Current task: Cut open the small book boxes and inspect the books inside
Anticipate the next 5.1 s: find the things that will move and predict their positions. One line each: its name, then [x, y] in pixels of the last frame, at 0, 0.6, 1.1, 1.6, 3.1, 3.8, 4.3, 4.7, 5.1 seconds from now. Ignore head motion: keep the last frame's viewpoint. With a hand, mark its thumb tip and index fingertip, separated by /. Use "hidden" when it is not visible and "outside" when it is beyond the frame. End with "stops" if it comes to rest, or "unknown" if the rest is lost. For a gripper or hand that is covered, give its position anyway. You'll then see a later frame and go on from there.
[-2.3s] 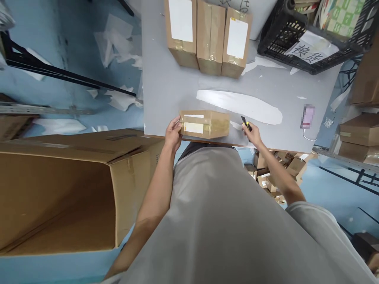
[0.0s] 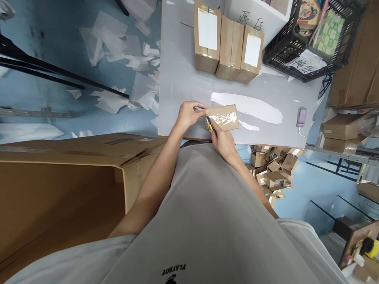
black and yellow utility knife: [211, 127] [209, 126] [207, 126] [210, 133] [240, 127] [238, 128] [237, 126] [237, 126] [238, 133]
left hand: [208, 112]/[208, 108] [208, 112]/[208, 110] [207, 113]/[206, 110] [208, 114]/[208, 113] [233, 122]/[236, 122] [234, 126]/[236, 123] [231, 132]/[237, 123] [232, 133]/[237, 124] [231, 135]/[237, 124]
right hand: [212, 131]/[211, 118] [212, 132]/[210, 118] [215, 135]/[210, 123] [217, 139]/[212, 128] [239, 128]/[236, 127] [238, 129]/[236, 127] [238, 130]/[240, 127] [240, 132]/[239, 129] [239, 138]/[238, 138]

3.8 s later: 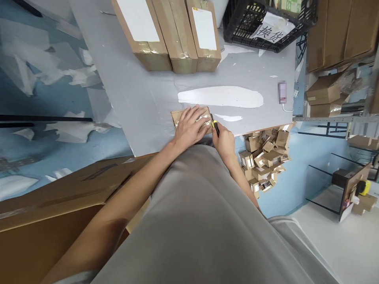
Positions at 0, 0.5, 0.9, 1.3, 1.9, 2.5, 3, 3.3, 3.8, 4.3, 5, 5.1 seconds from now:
small taped cardboard box: [191, 121] [192, 122] [194, 123] [195, 124] [181, 128] [199, 122] [198, 120] [199, 119] [197, 118] [197, 119] [200, 120] [203, 121]
black and yellow utility knife: [215, 126] [214, 125] [214, 124] [217, 132] [212, 119] [224, 123] [207, 128] [198, 136] [191, 122] [190, 120] [190, 120] [193, 121]
left hand: [210, 126]/[212, 121] [209, 133]/[213, 121] [211, 134]/[214, 122] [211, 135]/[214, 122] [182, 141]/[179, 128] [182, 131]/[181, 123] [182, 131]/[175, 111] [185, 125]/[178, 106] [183, 126]/[180, 110] [181, 127]/[180, 111] [183, 129]/[181, 112] [185, 129]/[184, 113]
right hand: [215, 128]/[213, 125] [215, 130]/[218, 125] [218, 131]/[217, 126] [220, 137]/[219, 136] [205, 118]/[206, 123] [220, 122]/[220, 126] [206, 131]/[206, 128] [198, 140]/[199, 136] [191, 126]/[191, 120] [189, 122]/[190, 119] [197, 120]/[194, 122] [200, 121]/[197, 123]

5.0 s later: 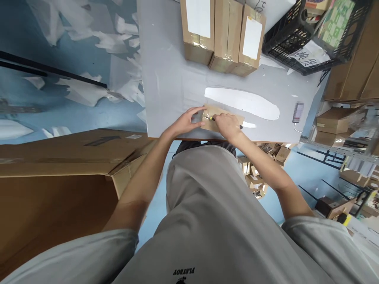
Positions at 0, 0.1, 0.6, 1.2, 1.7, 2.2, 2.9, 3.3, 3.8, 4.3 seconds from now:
small taped cardboard box: [222, 120] [224, 122] [226, 125] [219, 125] [213, 124] [225, 124] [227, 125] stops
black and yellow utility knife: [214, 118] [216, 120] [256, 134] [248, 140] [243, 134] [244, 123] [228, 138] [221, 132] [221, 131] [215, 135]
left hand: [205, 124]/[207, 108] [207, 125]/[209, 110] [209, 126]/[211, 112] [201, 121]/[202, 109] [188, 119]/[191, 106] [206, 118]/[207, 111] [214, 116]/[213, 114] stops
right hand: [222, 120]/[216, 120] [224, 122]/[218, 122] [254, 134]/[250, 133] [245, 141]/[243, 138] [237, 127]/[235, 130] [240, 124]/[240, 121] [226, 137]/[222, 134] [219, 134]/[218, 125] [220, 134]/[221, 122] [216, 138]/[216, 126]

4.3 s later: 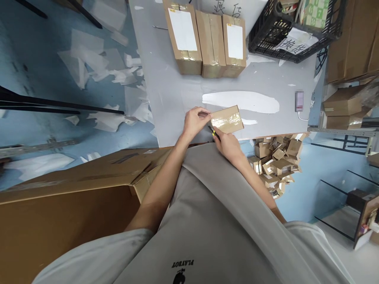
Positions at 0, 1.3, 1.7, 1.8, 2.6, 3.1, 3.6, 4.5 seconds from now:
small taped cardboard box: [226, 121] [226, 124] [226, 124] [226, 123] [224, 122] [223, 121] [223, 122] [206, 126]
black and yellow utility knife: [215, 134] [215, 133] [215, 137] [216, 138] [244, 131] [241, 129] [241, 125] [246, 129]
left hand: [211, 116]/[210, 115] [212, 118]/[211, 118] [211, 117]/[211, 117] [211, 115]/[210, 116] [235, 129]/[241, 126] [236, 127]/[240, 123] [237, 125]/[241, 122] [214, 133]/[217, 126]
right hand: [216, 136]/[215, 126] [218, 135]/[217, 133] [221, 140]/[216, 138] [221, 145]/[217, 139] [241, 131]/[239, 136] [240, 130]/[240, 125] [241, 130]/[241, 128] [242, 120]/[242, 126]

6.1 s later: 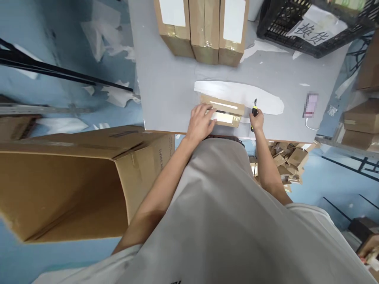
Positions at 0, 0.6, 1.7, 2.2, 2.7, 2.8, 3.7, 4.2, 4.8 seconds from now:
black and yellow utility knife: [247, 115] [251, 107] [256, 118] stops
white translucent wrapping sheet: hidden hidden [221, 112] [221, 112] [216, 109] [214, 107] [212, 95] [209, 109] [219, 93]
small peach-colored illustrated book: hidden hidden hidden hidden [221, 110] [223, 105] [224, 103] [273, 106] [246, 114]
left hand: [214, 119]/[217, 110] [216, 126]/[221, 114] [217, 126]/[214, 130] [223, 121]/[219, 115] [209, 112]/[206, 116] [206, 110]/[202, 115] [207, 105]/[203, 106] [205, 101]/[199, 93] [220, 107]/[217, 104]

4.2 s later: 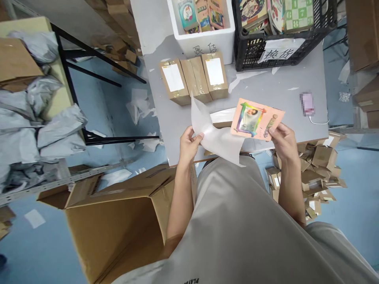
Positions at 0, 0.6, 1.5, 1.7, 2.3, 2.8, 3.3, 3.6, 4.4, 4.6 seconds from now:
white translucent wrapping sheet: [212, 136] [216, 120] [197, 134] [193, 131] stops
small peach-colored illustrated book: [257, 120] [239, 132] [228, 124] [217, 141] [189, 138] [160, 142] [124, 142] [144, 151] [150, 141] [160, 144]
left hand: [205, 132]/[200, 127] [217, 133]/[215, 131] [194, 142]/[190, 139] [190, 126]/[191, 120] [176, 146]/[185, 143] [149, 155]/[157, 150] [132, 175]/[143, 170] [126, 162]/[130, 142] [155, 173]/[165, 157] [161, 171]/[170, 157]
right hand: [267, 129]/[264, 125] [247, 136]/[245, 134] [240, 128]/[239, 126] [223, 136]/[228, 138] [191, 138]/[200, 131] [168, 154]/[178, 146] [124, 173]/[142, 153] [145, 163]/[161, 148] [151, 165]/[162, 146] [162, 156]/[174, 143]

